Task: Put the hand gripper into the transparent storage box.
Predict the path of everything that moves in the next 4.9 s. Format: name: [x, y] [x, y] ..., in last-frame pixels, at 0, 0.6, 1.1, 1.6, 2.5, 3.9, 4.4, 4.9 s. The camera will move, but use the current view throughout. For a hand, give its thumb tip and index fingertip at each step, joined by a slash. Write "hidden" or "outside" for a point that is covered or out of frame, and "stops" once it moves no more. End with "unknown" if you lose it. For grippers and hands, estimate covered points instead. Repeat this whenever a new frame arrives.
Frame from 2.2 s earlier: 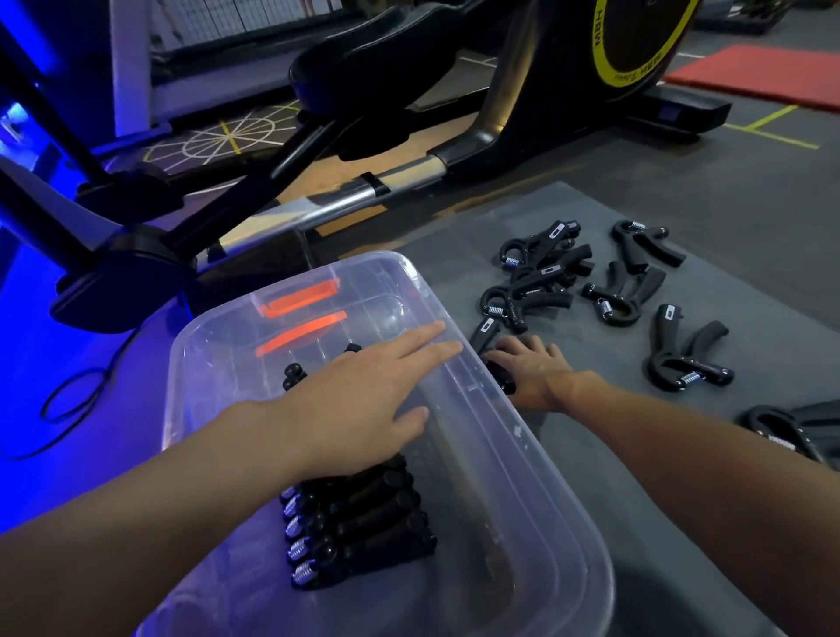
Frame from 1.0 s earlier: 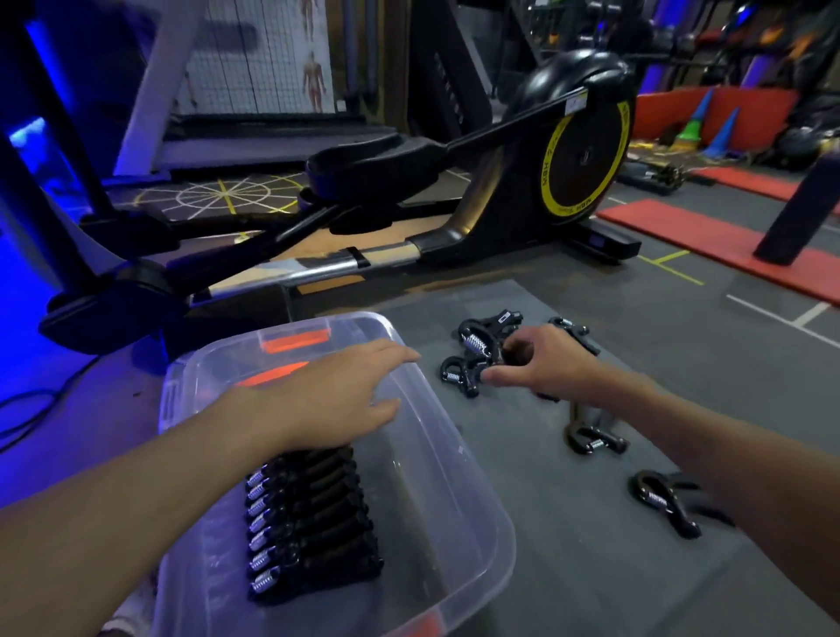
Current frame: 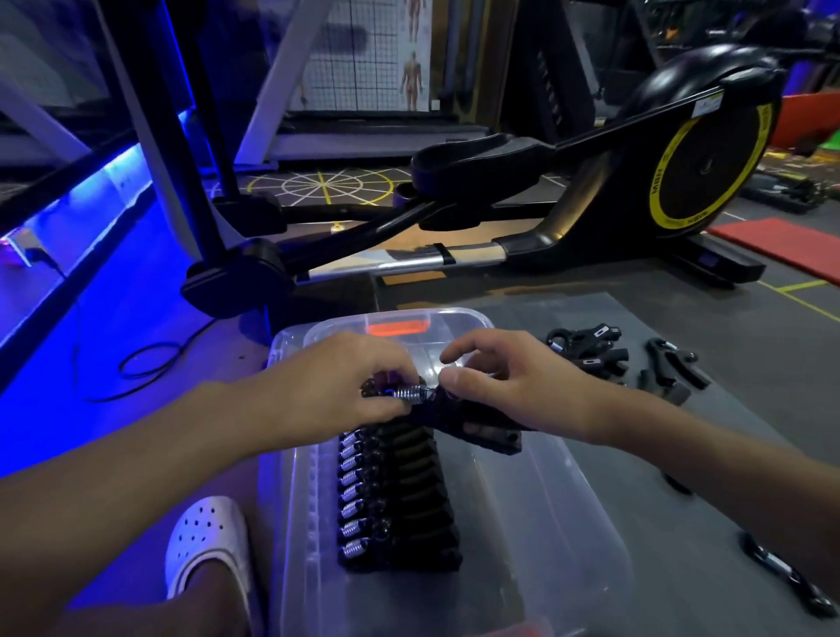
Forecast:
black hand gripper: [446, 410] [432, 412] [431, 453] [414, 502] [404, 573] stops
left hand: [411, 404]/[422, 387] [382, 400]/[394, 380] [404, 448]/[417, 430] [373, 488]/[392, 467] [316, 504]/[338, 448] [311, 511]/[342, 422] [312, 510]/[343, 424] [328, 488]/[356, 410]
right hand: [441, 371]/[439, 367] [478, 395]/[471, 389] [475, 432]/[468, 421] [468, 490]/[458, 477] [432, 559]/[422, 542] [454, 558]/[454, 544] [451, 563]/[448, 525] [446, 546]/[446, 520]

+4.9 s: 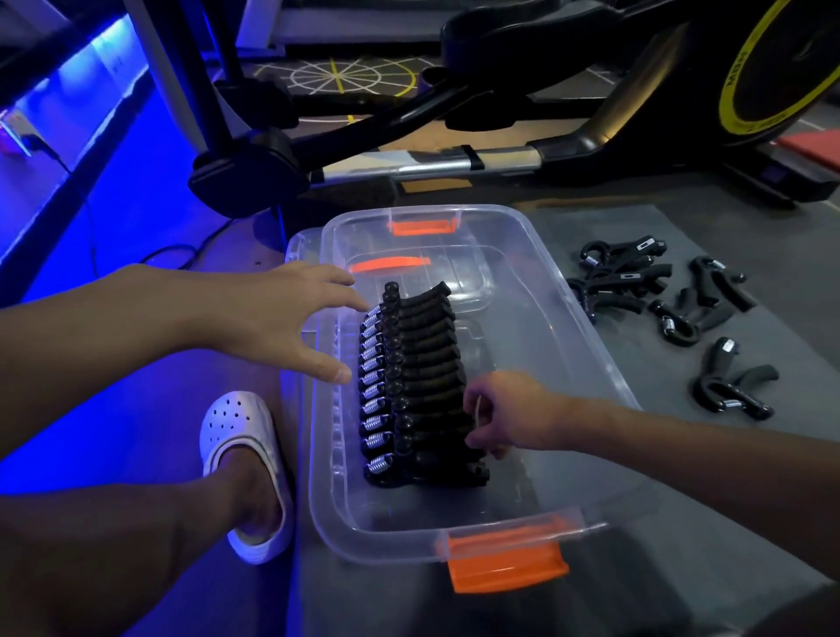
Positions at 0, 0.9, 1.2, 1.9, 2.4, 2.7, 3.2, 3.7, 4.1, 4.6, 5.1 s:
black hand gripper: [604, 302] [604, 302] [600, 296] [598, 295] [628, 258] [625, 217] [544, 249] [460, 304] [437, 340] [435, 419] [430, 481]
left hand: [354, 377]/[381, 305] [596, 318]/[578, 273] [599, 312]/[574, 269] [604, 311]/[577, 268] [583, 290]/[568, 254] [559, 257]/[552, 209] [510, 241]/[526, 194] [446, 278]/[455, 245] [428, 317]/[437, 289] [409, 384]/[419, 368] [377, 405]/[382, 386]
right hand: [468, 442]/[470, 418] [640, 330]/[642, 330] [610, 307]/[633, 294] [612, 310]/[616, 298] [644, 259]/[653, 253] [655, 210]/[668, 205] [594, 227]/[601, 227] [520, 279]/[521, 280] [516, 331]/[508, 304] [495, 401]/[496, 383] [467, 464]/[459, 448]

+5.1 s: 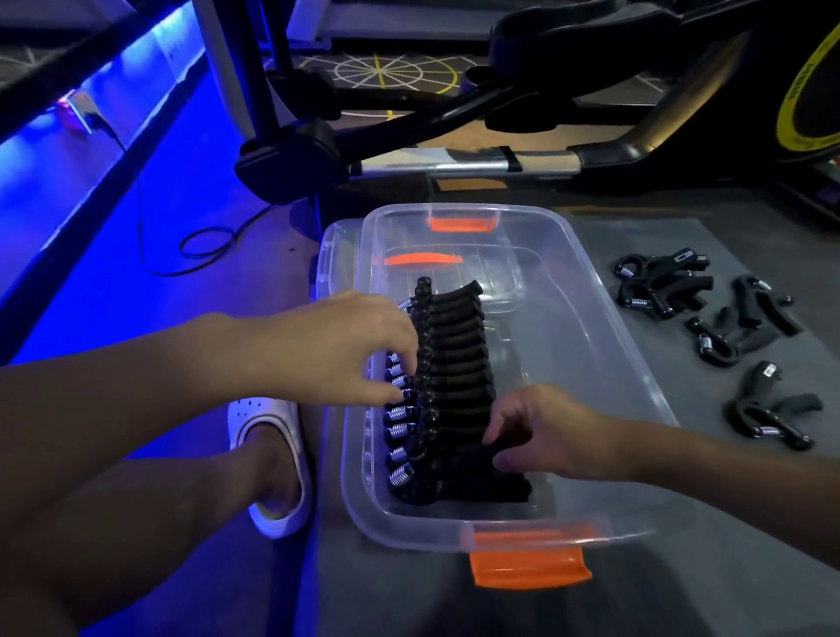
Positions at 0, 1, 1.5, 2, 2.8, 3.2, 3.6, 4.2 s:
black hand gripper: outside outside outside outside outside outside outside [696, 465]
left hand: [411, 395]/[416, 377] [392, 407]/[407, 374] [374, 409]/[409, 329] [370, 409]/[398, 305] [660, 329]/[625, 304] [736, 450]/[687, 377] [745, 451]/[693, 385] [736, 448]/[686, 390]
right hand: [491, 462]/[484, 446] [502, 486]/[503, 449] [505, 483]/[491, 440] [506, 481]/[495, 440] [706, 342]/[701, 336] [782, 503]/[809, 489] [793, 531]/outside [675, 501]/[683, 452]

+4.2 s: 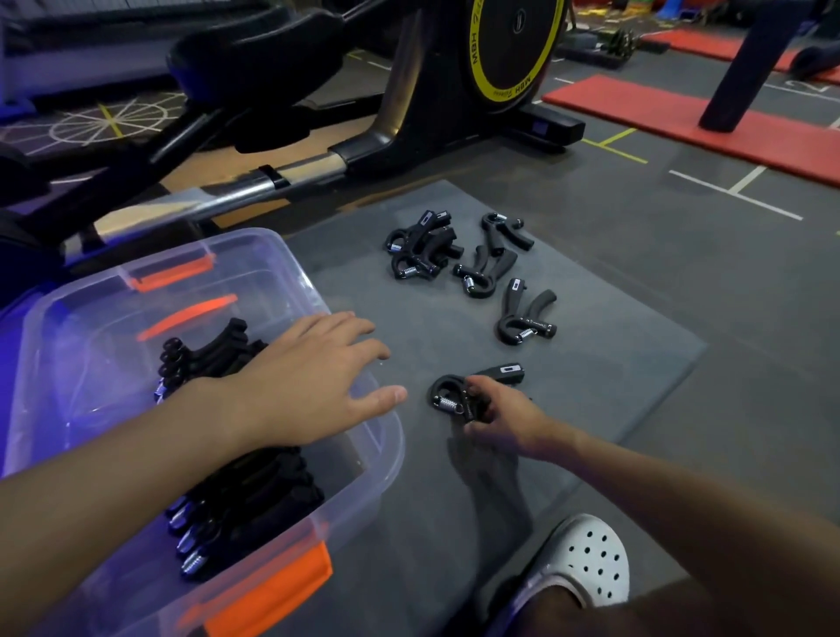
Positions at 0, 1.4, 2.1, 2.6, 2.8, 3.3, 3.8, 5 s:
black hand gripper: [472, 393] [335, 271] [120, 414] [163, 527] [198, 536] [234, 562] [241, 570] [261, 565]
left hand: [406, 391]/[396, 349] [281, 284]/[279, 220] [101, 403]/[98, 371] [136, 505]/[149, 476] [106, 505]/[126, 487] [44, 526]/[92, 482] [32, 537]/[96, 477] [31, 540]/[98, 476]
right hand: [468, 431]/[466, 386] [386, 259]/[392, 257] [214, 367]/[182, 353] [243, 477]/[234, 459] [254, 500]/[241, 487] [260, 537]/[253, 513] [289, 538]/[267, 521] [306, 514]/[278, 493]

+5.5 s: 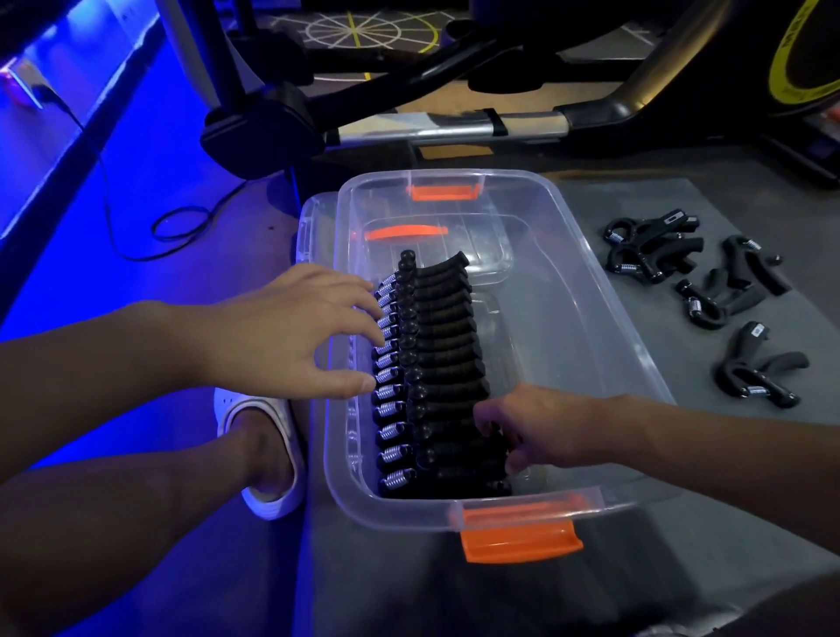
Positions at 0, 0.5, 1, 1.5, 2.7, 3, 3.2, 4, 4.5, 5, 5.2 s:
black hand gripper: [756, 368] [756, 368] [756, 368] [756, 369] [663, 365] [661, 366] [661, 365] [691, 221] [544, 273] [518, 275] [496, 259]
left hand: [379, 386]/[392, 346] [431, 335]/[433, 302] [652, 312]/[643, 277] [688, 364]/[661, 303] [703, 363]/[660, 315] [695, 362]/[658, 314] [694, 361]/[657, 317] [618, 256]/[629, 214] [571, 227]/[569, 213] [554, 211]/[547, 161] [505, 220]/[499, 189]
right hand: [508, 465]/[486, 435] [513, 410]/[502, 389] [697, 344]/[697, 346] [748, 414]/[758, 408] [678, 389]/[716, 359] [663, 396]/[705, 365] [667, 390]/[700, 360] [734, 250]/[798, 149] [566, 305]/[618, 116] [532, 311]/[577, 136] [576, 285]/[605, 200]

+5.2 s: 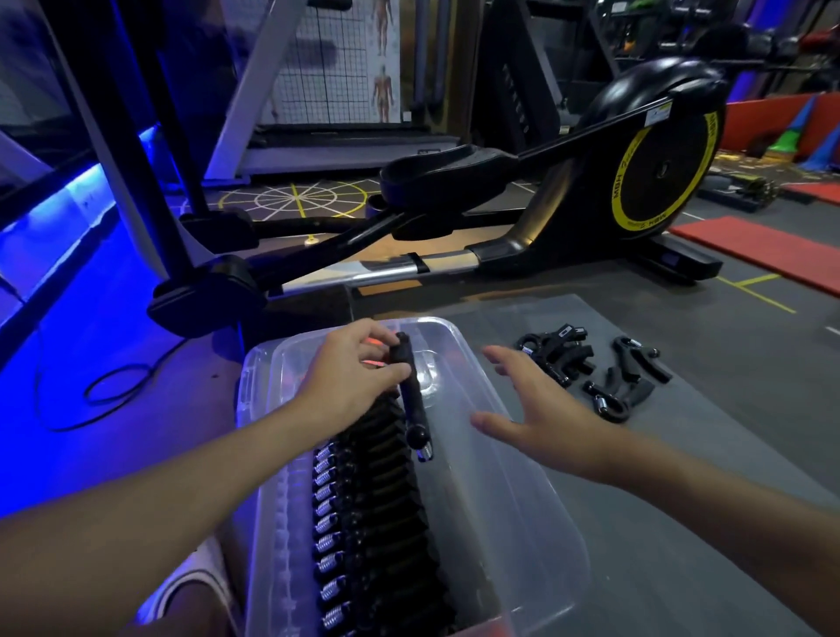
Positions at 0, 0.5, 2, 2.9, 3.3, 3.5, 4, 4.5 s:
black hand gripper: [412, 397] [426, 406] [422, 445] [419, 446] [418, 439] stops
left hand: [406, 372]/[397, 349] [419, 381]/[412, 367] [426, 461]/[409, 395] [424, 461]/[414, 392] [419, 450]/[410, 386] [419, 452]/[409, 386] [437, 378]/[440, 343] [485, 371]/[457, 319]
right hand: [467, 420]/[480, 347] [463, 470]/[489, 377] [464, 470]/[487, 380] [466, 469]/[490, 382] [466, 468]/[489, 382] [467, 468]/[489, 383] [511, 403]/[509, 380] [548, 387]/[555, 395]

